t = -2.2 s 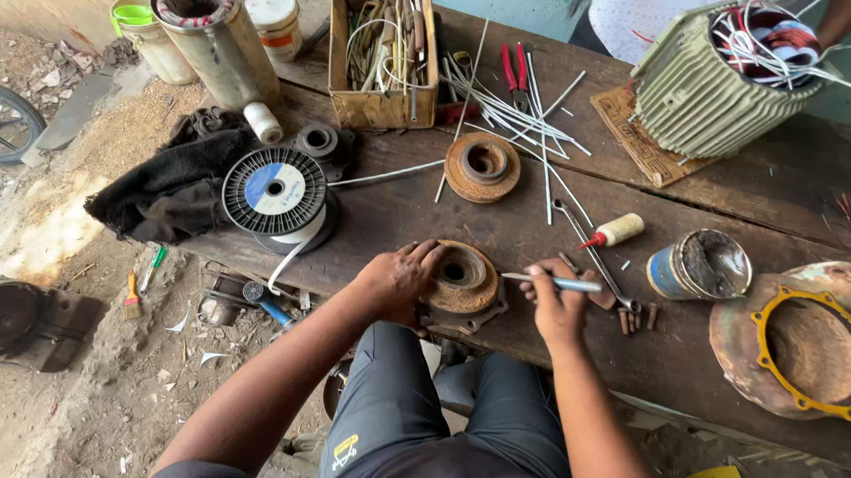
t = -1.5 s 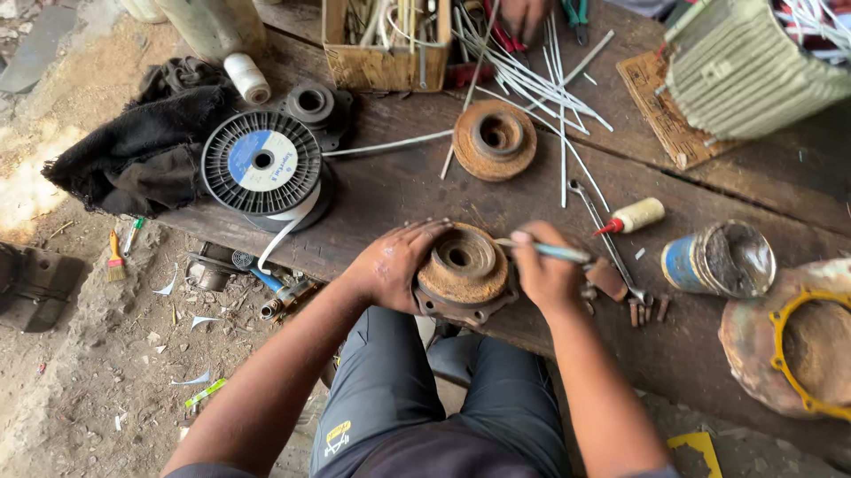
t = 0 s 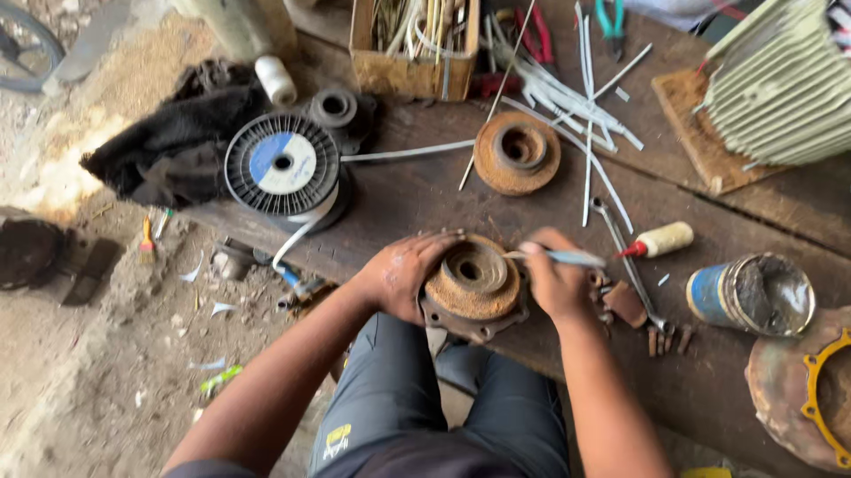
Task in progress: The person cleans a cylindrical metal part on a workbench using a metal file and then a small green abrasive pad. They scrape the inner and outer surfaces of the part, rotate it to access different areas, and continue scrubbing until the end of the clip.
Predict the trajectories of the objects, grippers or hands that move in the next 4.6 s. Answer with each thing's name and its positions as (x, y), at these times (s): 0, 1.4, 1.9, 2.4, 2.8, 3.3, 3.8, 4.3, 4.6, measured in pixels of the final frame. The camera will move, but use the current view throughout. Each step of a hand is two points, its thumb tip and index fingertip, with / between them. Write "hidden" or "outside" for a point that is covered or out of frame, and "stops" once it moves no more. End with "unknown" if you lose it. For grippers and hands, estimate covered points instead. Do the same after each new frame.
rusty round metal part with bolt-hole flange: (473, 283) (476, 268) (474, 264) (472, 272) (473, 276) (476, 275) (477, 274) (477, 270) (478, 266)
metal file with blue handle: (557, 256) (571, 297) (555, 341) (555, 309) (583, 300) (562, 294) (543, 275) (554, 269) (594, 291)
left hand: (443, 322)/(460, 236) (495, 342)/(449, 233) (467, 303)/(469, 206) (469, 301)/(459, 225) (471, 304)/(457, 227) (476, 304)/(463, 228) (471, 300)/(464, 228) (471, 300)/(465, 228) (484, 297)/(451, 224)
right hand: (527, 241)/(525, 251) (553, 255)/(549, 247) (539, 306)/(532, 294) (526, 280)/(527, 285) (551, 267)/(543, 272) (535, 263)/(531, 271) (524, 258)/(525, 261) (527, 243)/(519, 246) (571, 265)/(559, 269)

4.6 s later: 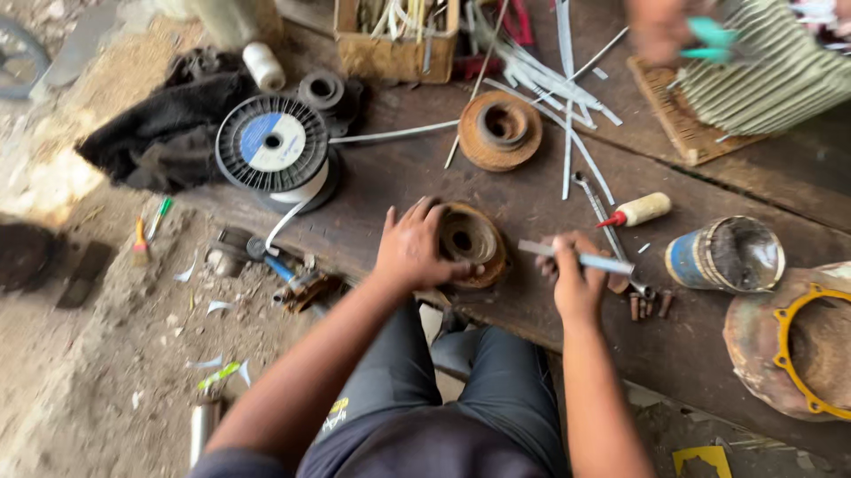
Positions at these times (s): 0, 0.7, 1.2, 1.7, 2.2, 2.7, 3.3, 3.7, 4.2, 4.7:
rusty round metal part with bolt-hole flange: (467, 244) (470, 255) (491, 264) (493, 267) (481, 262) (477, 269) (481, 276) (487, 283) (484, 274) (495, 253)
metal file with blue handle: (577, 258) (538, 260) (563, 268) (549, 269) (626, 317) (698, 346) stops
small green and brown abrasive pad: (617, 281) (617, 281) (617, 281) (617, 281) (617, 281) (617, 281) (625, 282) (630, 283) (535, 310) (541, 292)
left hand: (474, 274)/(440, 205) (468, 302)/(451, 208) (503, 318)/(454, 224) (515, 321)/(456, 231) (493, 308)/(443, 224) (477, 325)/(447, 237) (484, 336)/(457, 251) (482, 332)/(457, 258) (470, 242)/(455, 227) (472, 260)/(454, 228)
right hand: (557, 241)/(546, 245) (521, 247)/(527, 257) (548, 255)/(549, 261) (535, 256)/(539, 259) (603, 301)/(612, 292) (627, 347)/(680, 316) (592, 267)/(594, 230) (621, 271)/(621, 259) (522, 296)/(540, 285) (529, 275)/(547, 277)

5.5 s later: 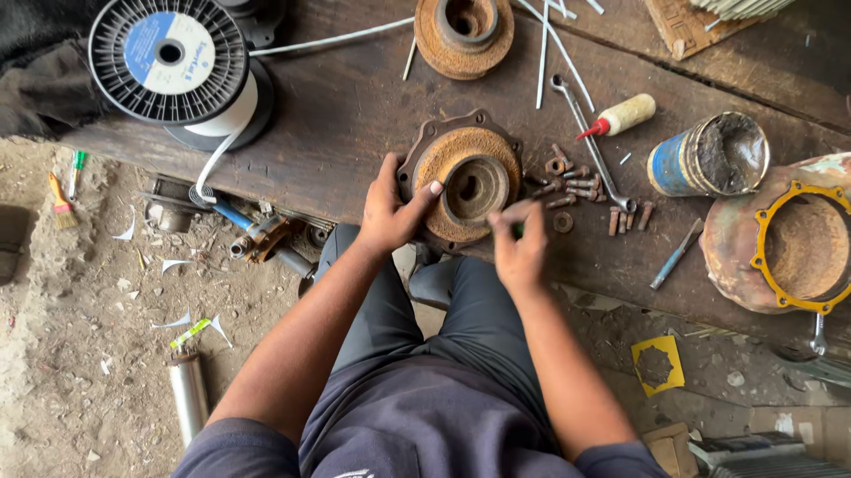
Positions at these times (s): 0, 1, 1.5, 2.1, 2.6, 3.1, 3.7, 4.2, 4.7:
rusty round metal part with bolt-hole flange: (465, 181) (461, 182) (461, 178) (458, 149) (459, 163) (465, 178) stops
small green and brown abrasive pad: (513, 226) (514, 223) (542, 212) (548, 225) (546, 235) (503, 212) (503, 195) (507, 193) (540, 185)
left hand: (437, 186)/(416, 162) (433, 188)/(410, 162) (432, 176)/(407, 146) (425, 109)/(404, 109) (424, 141)/(399, 125) (430, 150)/(422, 138) (435, 168)/(410, 143) stops
right hand: (497, 209)/(513, 214) (491, 212)/(508, 217) (530, 206)/(556, 196) (518, 218)/(560, 202) (525, 225)/(530, 222) (496, 214)/(503, 207) (505, 203)/(507, 194) (511, 203)/(512, 192) (541, 196)/(539, 190)

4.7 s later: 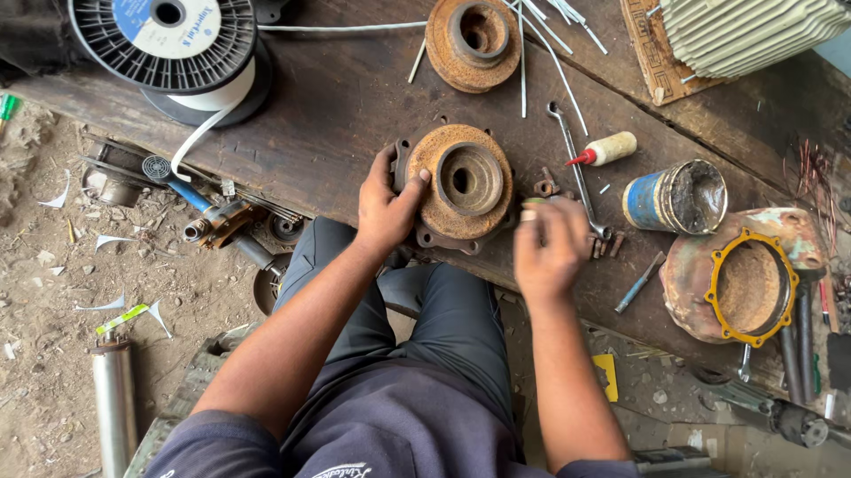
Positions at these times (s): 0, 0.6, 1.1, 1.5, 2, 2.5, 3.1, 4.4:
small green and brown abrasive pad: (533, 206) (499, 209) (495, 221) (502, 215) (477, 222) (499, 209) (496, 203) (486, 201)
left hand: (422, 173)/(402, 143) (424, 173)/(403, 145) (423, 174)/(402, 148) (423, 172)/(404, 145) (424, 175)/(405, 147) (421, 174)/(402, 146) (417, 173)/(398, 147) (415, 161)/(415, 159)
right hand: (525, 215)/(525, 209) (492, 218)/(495, 209) (493, 218)/(498, 210) (494, 216)/(496, 209) (481, 224)/(484, 214) (490, 221)/(493, 211) (487, 215)/(490, 204) (487, 204)/(492, 198)

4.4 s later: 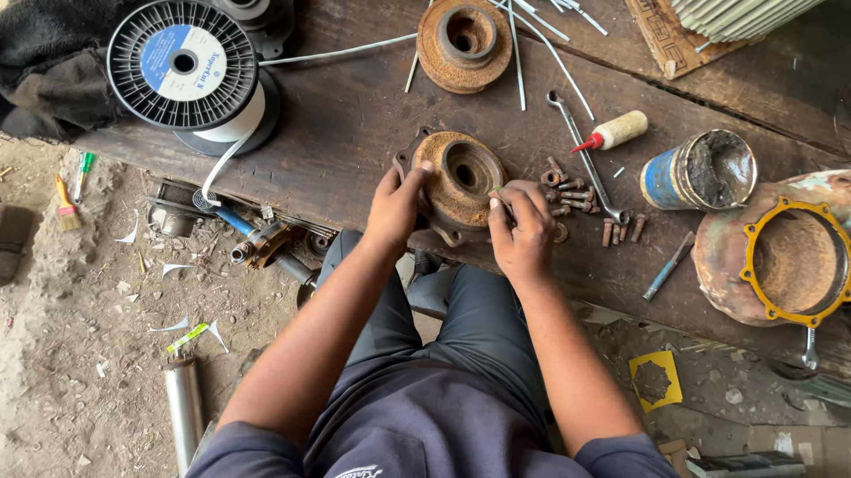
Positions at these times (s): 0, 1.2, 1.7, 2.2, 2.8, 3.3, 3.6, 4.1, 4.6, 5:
rusty round metal part with bolt-hole flange: (456, 182) (455, 177) (459, 177) (459, 177) (458, 173) (457, 174) (460, 179) (458, 179) (447, 195) (432, 216)
small green and brown abrasive pad: (496, 197) (478, 198) (481, 197) (477, 196) (479, 190) (478, 189) (487, 200) (484, 198) (511, 205) (484, 215)
left hand: (424, 166)/(427, 164) (433, 168)/(425, 164) (435, 166)/(425, 166) (435, 166)/(425, 165) (436, 158)/(426, 158) (436, 162)/(428, 162) (437, 167)/(428, 164) (435, 167)/(428, 164) (425, 225)/(423, 214) (394, 260)/(361, 221)
right hand: (497, 200)/(501, 193) (483, 202)/(485, 194) (488, 197)/(489, 189) (483, 200)/(484, 192) (482, 193)/(481, 185) (484, 193)/(483, 184) (486, 197)/(482, 193) (488, 200)/(487, 192) (513, 212)/(516, 208) (487, 221)/(489, 216)

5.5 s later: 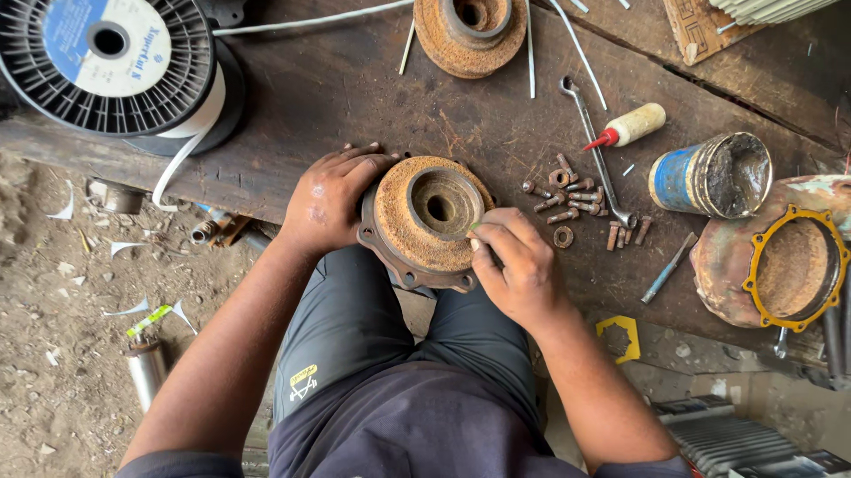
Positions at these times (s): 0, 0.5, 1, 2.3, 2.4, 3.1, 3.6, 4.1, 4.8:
small green and brown abrasive pad: (475, 232) (479, 240) (485, 234) (480, 225) (488, 218) (481, 230) (490, 216) (481, 228) (490, 216)
left hand: (396, 214)/(396, 156) (403, 226)/(396, 158) (407, 233)/(396, 156) (403, 239)/(400, 156) (406, 226)/(403, 148) (406, 223)/(415, 148) (402, 221)/(415, 148) stops
right hand: (480, 239)/(481, 228) (481, 242)/(481, 235) (488, 243)/(488, 228) (485, 227)/(486, 221) (488, 223)/(488, 216) (485, 231)/(487, 225) (492, 222)/(491, 215) (491, 229)/(490, 218) (496, 224)/(497, 214)

